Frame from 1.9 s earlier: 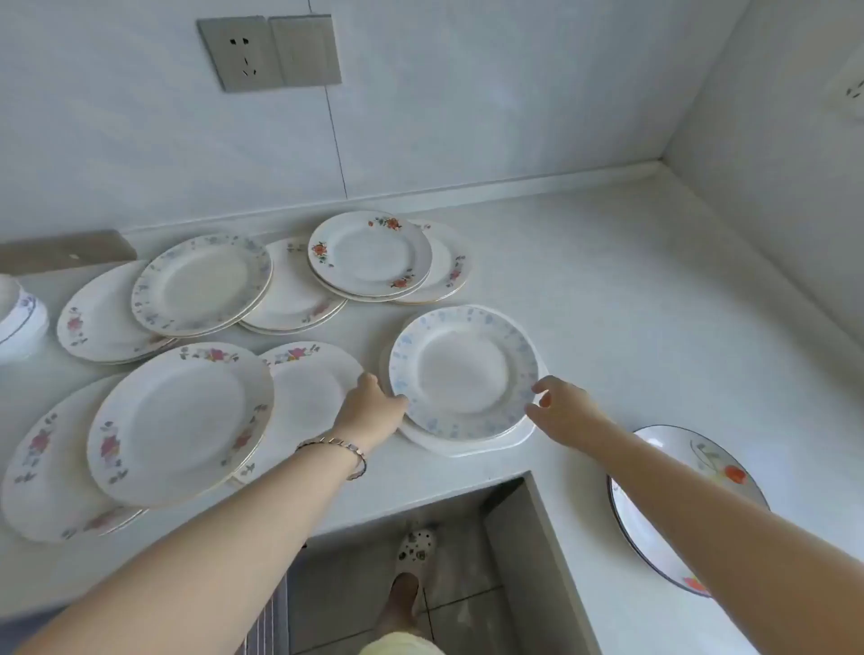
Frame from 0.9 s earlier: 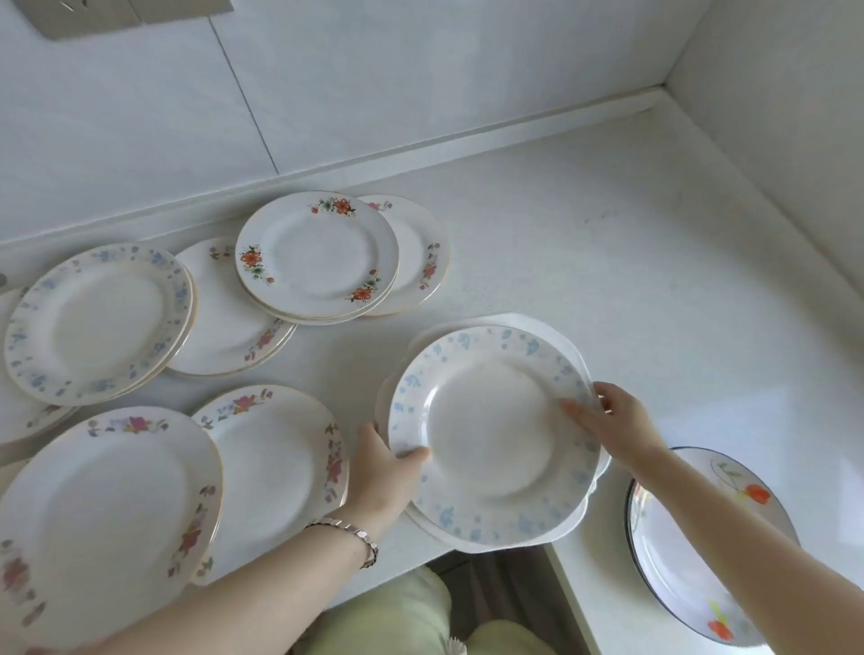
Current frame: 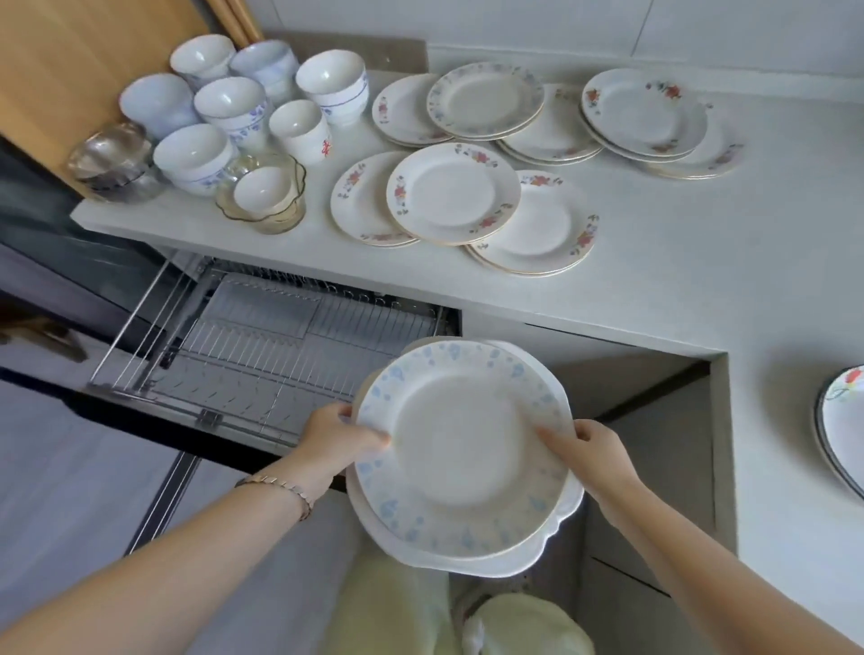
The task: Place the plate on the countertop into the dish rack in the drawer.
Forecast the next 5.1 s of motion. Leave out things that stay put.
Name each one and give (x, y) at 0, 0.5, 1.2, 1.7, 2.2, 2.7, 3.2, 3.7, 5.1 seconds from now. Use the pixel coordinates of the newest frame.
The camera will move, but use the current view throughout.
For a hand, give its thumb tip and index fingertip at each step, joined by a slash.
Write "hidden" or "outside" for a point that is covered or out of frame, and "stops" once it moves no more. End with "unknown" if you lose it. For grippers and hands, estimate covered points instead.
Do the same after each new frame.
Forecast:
blue-patterned plate stacked on white scalloped platters: (462, 448) (307, 377) (374, 352) (372, 347) (378, 348) (373, 355) stops
gold-rimmed pink floral plates: (454, 192) (454, 192) (454, 192) (454, 192) (454, 192) (454, 192) (454, 192) (450, 200) (357, 365)
left hand: (386, 441)/(379, 422) (254, 365)/(253, 345) (340, 346)/(337, 336) (332, 334)/(335, 324) (338, 329)/(341, 320) (338, 334)/(348, 338) (423, 208)/(421, 190) (390, 201)/(398, 200) (303, 350)/(313, 346)
right hand: (534, 427)/(553, 448) (359, 379)/(365, 390) (406, 356)/(422, 362) (407, 364)/(421, 363) (413, 365)/(422, 367) (394, 353)/(398, 354) (502, 230)/(507, 232) (506, 208)/(499, 213) (389, 381)/(390, 379)

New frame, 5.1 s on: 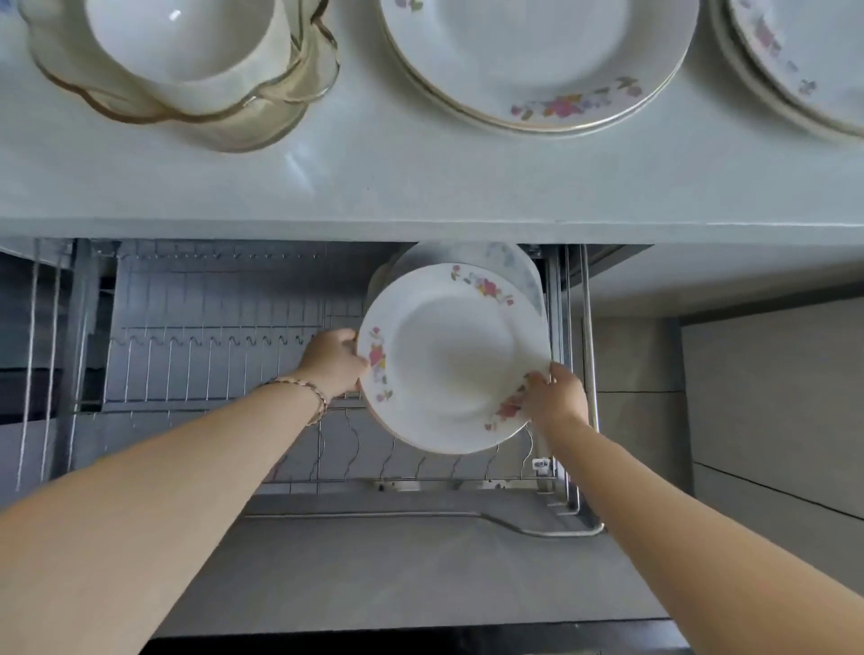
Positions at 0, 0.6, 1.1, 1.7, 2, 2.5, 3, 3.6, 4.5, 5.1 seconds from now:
gold-rimmed pink floral plates: (454, 358) (460, 330) (463, 316) (470, 359) (470, 359) (470, 359) (470, 359) (470, 359) hidden hidden
gold-rimmed pink floral plates: (817, 47) (817, 47) (817, 47) (817, 47) (817, 47) (806, 52) outside (526, 433) (459, 309) (462, 290)
left hand: (365, 365)/(370, 348) (369, 325)/(387, 322) (398, 356)/(401, 327) (610, 242)/(619, 246) (815, 52)/(823, 62) (738, 52)/(698, 54) (746, 89)/(732, 48) (381, 419)/(377, 365) (385, 321)/(376, 297) (409, 352)/(396, 324)
right hand: (536, 380)/(524, 371) (539, 358)/(540, 349) (517, 368)/(506, 363) (654, 309)/(625, 306) outside outside outside (615, 427)/(637, 411) (516, 346)/(524, 348) (519, 355)/(523, 352)

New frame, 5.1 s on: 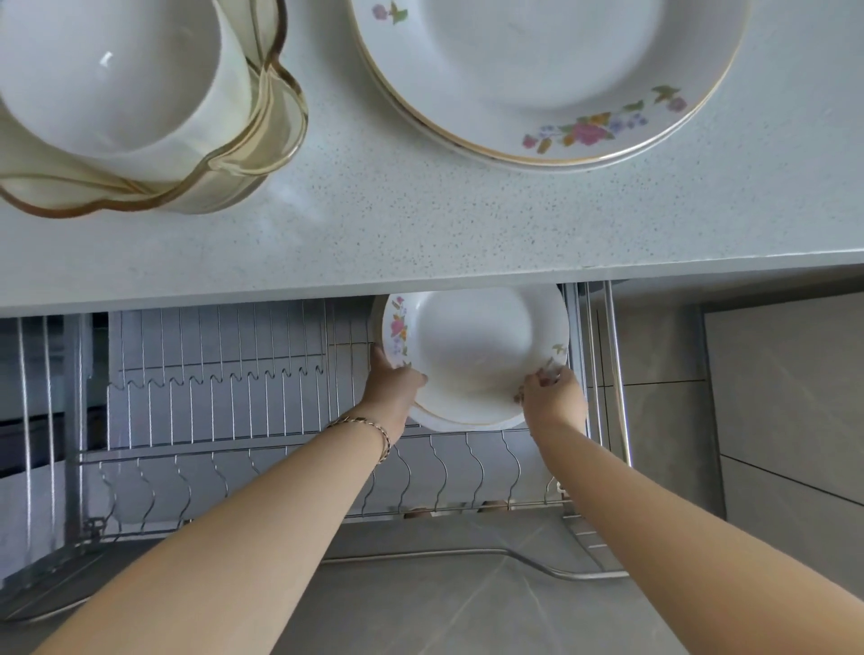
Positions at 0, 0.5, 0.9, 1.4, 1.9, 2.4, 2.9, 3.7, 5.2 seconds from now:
gold-rimmed pink floral plates: (474, 340) (495, 364) (495, 364) (495, 364) (495, 364) (495, 364) hidden hidden hidden
gold-rimmed pink floral plates: (547, 47) (547, 47) (547, 47) (569, 70) (579, 530) (467, 420) (474, 348) (477, 335) (505, 317)
left hand: (419, 384)/(403, 352) (407, 376)/(421, 364) (469, 118)/(440, 123) (450, 186)/(426, 140) (392, 649)/(411, 510) (384, 485)/(378, 426) (393, 395)/(384, 365) (420, 385)/(411, 355) unknown
right hand: (538, 379)/(541, 372) (548, 406)/(543, 396) outside (737, 136)/(699, 137) (757, 640)/(753, 552) (553, 469)/(561, 431) (550, 393)/(551, 366) (553, 385)/(559, 360) unknown

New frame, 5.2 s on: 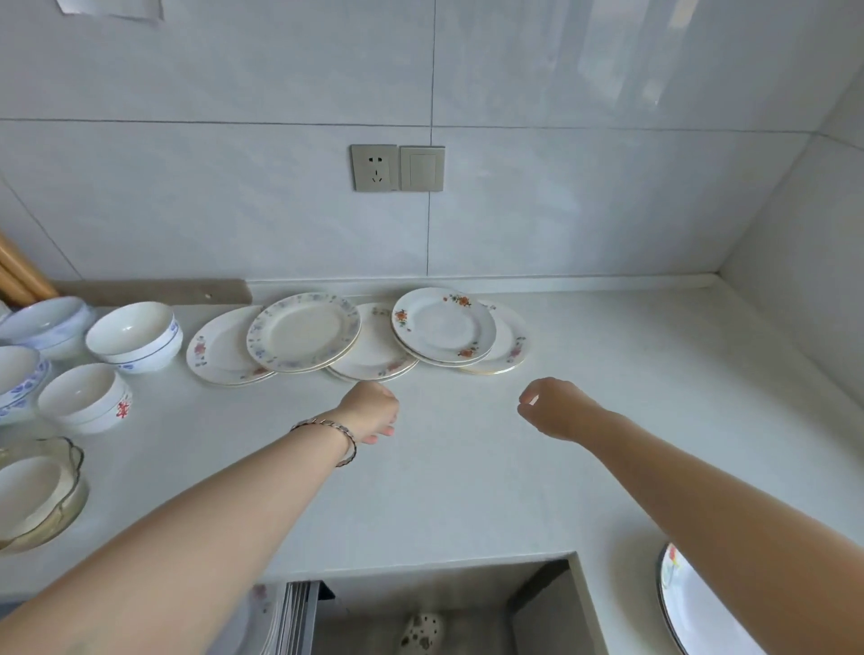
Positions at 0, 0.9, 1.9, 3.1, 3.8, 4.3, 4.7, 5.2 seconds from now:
white plates with orange flowers: (443, 325) (445, 326) (443, 516) outside (202, 635) (205, 632) (211, 636) (211, 636)
left hand: (388, 404)/(400, 405) (408, 327)/(409, 315) (359, 557)/(360, 518) outside (138, 632)/(150, 612) (145, 621)/(155, 621) outside (274, 611)/(293, 617)
right hand: (529, 403)/(526, 407) (492, 332)/(490, 336) (535, 491)/(511, 468) outside outside (239, 649)/(277, 617) outside outside

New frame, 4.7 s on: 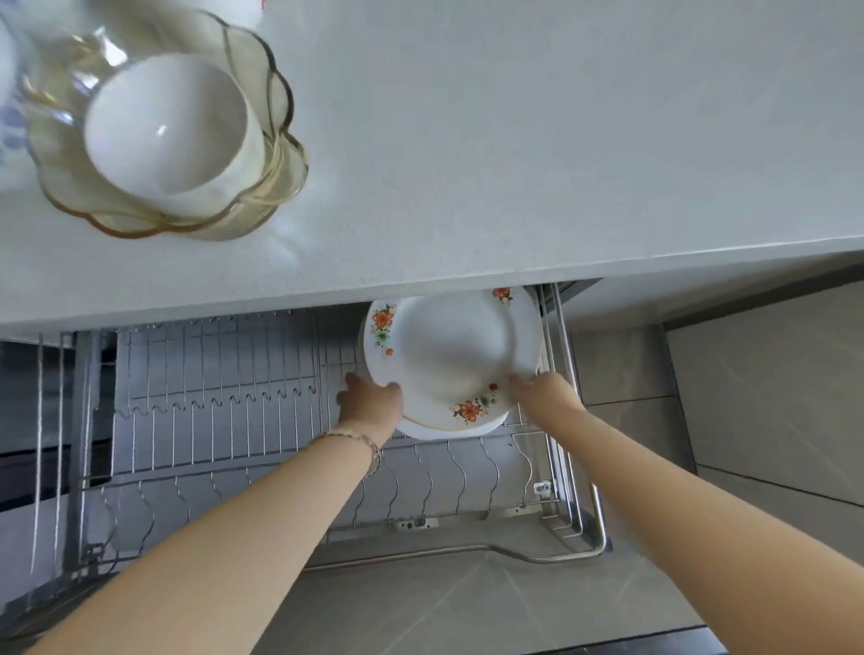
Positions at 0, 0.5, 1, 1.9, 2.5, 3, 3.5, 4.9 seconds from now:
dark-rimmed tulip plates: outside outside outside outside (495, 457) (456, 351) (460, 340) hidden
left hand: (388, 385)/(367, 381) outside/(860, 296) outside outside (428, 538)/(401, 472) (399, 400)/(396, 366) (364, 378)/(355, 370) outside
right hand: (516, 381)/(518, 399) outside outside outside (583, 482)/(572, 438) (516, 385)/(513, 364) (515, 374)/(516, 369) outside

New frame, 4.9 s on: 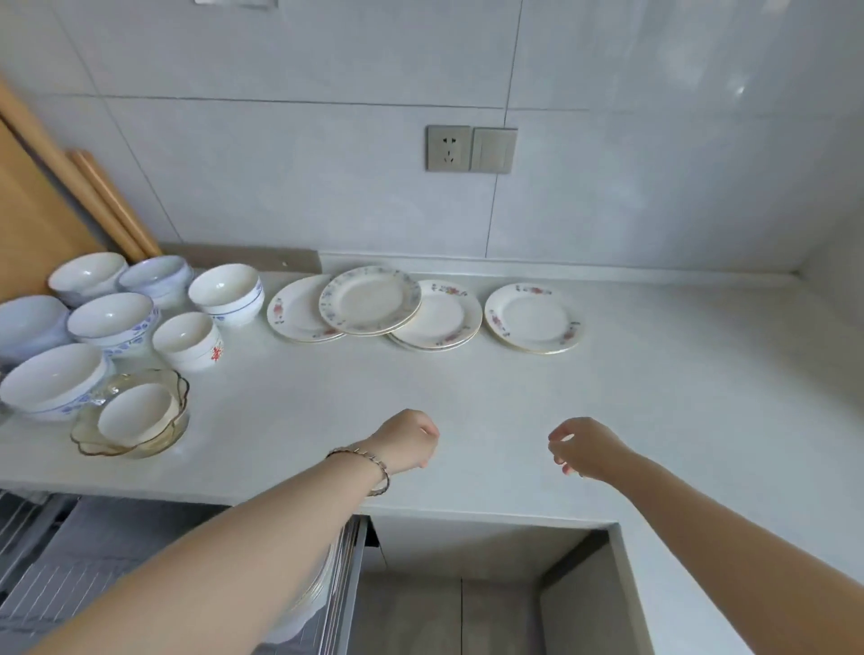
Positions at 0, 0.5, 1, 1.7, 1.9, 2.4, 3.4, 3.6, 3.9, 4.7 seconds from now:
gold-rimmed blue floral plates: (369, 300) (369, 300) (369, 300) (383, 298) (395, 313) (343, 514) (18, 648) (51, 609) (108, 572) (159, 561)
left hand: (423, 437)/(437, 444) (393, 376)/(404, 380) (329, 311)/(324, 313) (338, 313)/(335, 297) (342, 333)/(339, 313) (259, 580)/(257, 533) outside outside (36, 595)/(59, 565) (102, 577)/(118, 547)
right hand: (564, 449)/(555, 456) (548, 376)/(538, 378) (428, 298)/(435, 298) (434, 306)/(427, 300) (453, 320)/(441, 309) (433, 502)/(413, 485) outside/(115, 624) (112, 628)/(134, 597) (154, 599)/(180, 574) (181, 611)/(181, 601)

